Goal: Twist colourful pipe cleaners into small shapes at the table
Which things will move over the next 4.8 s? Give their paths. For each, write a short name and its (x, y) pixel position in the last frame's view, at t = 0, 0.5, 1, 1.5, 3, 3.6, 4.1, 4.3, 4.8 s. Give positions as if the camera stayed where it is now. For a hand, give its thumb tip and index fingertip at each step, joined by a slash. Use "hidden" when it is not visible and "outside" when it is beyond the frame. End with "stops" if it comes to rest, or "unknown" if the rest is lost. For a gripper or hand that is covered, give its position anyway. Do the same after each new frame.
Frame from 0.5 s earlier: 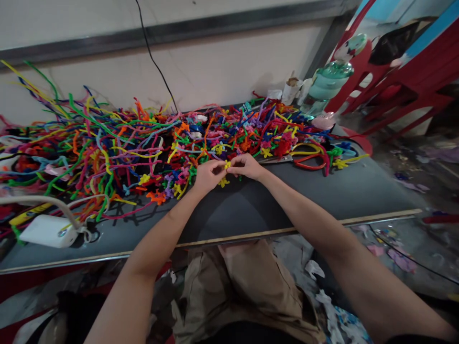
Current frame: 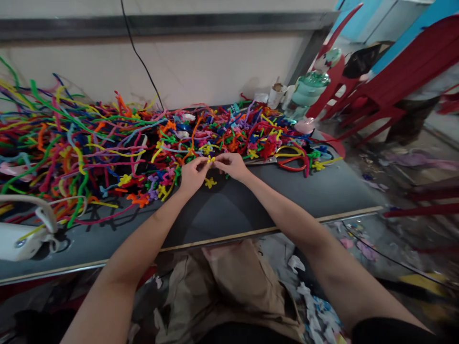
yellow pipe cleaner flower: (212, 161) (217, 166) (217, 170) (215, 166) (218, 163) (217, 166) (217, 158) stops
left hand: (213, 163)/(212, 163) (217, 167)/(216, 166) (220, 172)/(217, 171) (216, 166)/(214, 166) (217, 166)/(216, 165) (216, 166)/(218, 166) (214, 164)/(215, 160) (211, 162)/(212, 164) (214, 163)/(215, 166)
right hand: (214, 164)/(214, 165) (217, 166)/(216, 168) (217, 173)/(217, 172) (214, 170)/(214, 168) (214, 166)/(218, 167) (213, 166)/(216, 171) (214, 160)/(214, 160) stops

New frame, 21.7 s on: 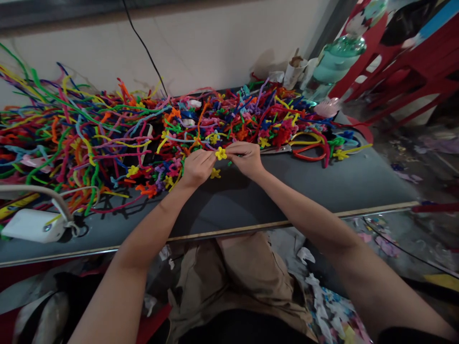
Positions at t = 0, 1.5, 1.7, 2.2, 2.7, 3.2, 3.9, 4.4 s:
left hand: (216, 159)/(217, 161) (218, 154)/(217, 149) (222, 157)/(217, 144) (221, 156)/(219, 146) (220, 157)/(218, 151) (219, 153)/(214, 147) (218, 153)/(217, 154) (213, 150)/(215, 152)
right hand: (221, 154)/(221, 159) (225, 148)/(220, 149) (224, 150)/(219, 150) (223, 152)/(216, 153) (222, 150)/(215, 153) (221, 148)/(216, 148) (219, 152)/(220, 157) (222, 145)/(219, 156)

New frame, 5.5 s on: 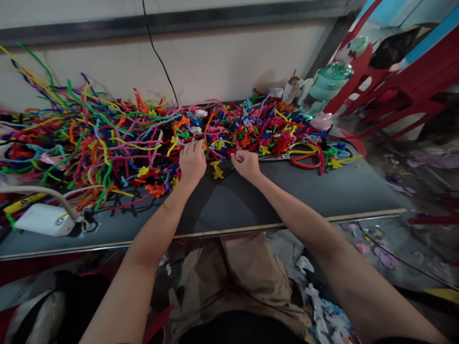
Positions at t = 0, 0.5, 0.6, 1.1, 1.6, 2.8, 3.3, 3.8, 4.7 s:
orange pipe cleaner: (207, 125) (208, 126) (217, 115) (234, 154) (242, 151) (246, 161) (248, 160) (246, 159) (242, 160)
left hand: (204, 150)/(206, 143) (193, 144)/(195, 144) (195, 142)/(195, 142) (221, 152)/(222, 149) (220, 152)/(220, 159) (219, 150)/(216, 157) (221, 154)/(217, 158) (219, 151)/(215, 159) (222, 158)/(222, 161)
right hand: (231, 155)/(244, 162) (232, 153)/(242, 163) (233, 153)/(236, 160) (228, 155)/(225, 153) (230, 153)/(228, 151) (224, 156)/(219, 156) (225, 157)/(221, 156) (224, 156)/(220, 156) (226, 161)/(225, 162)

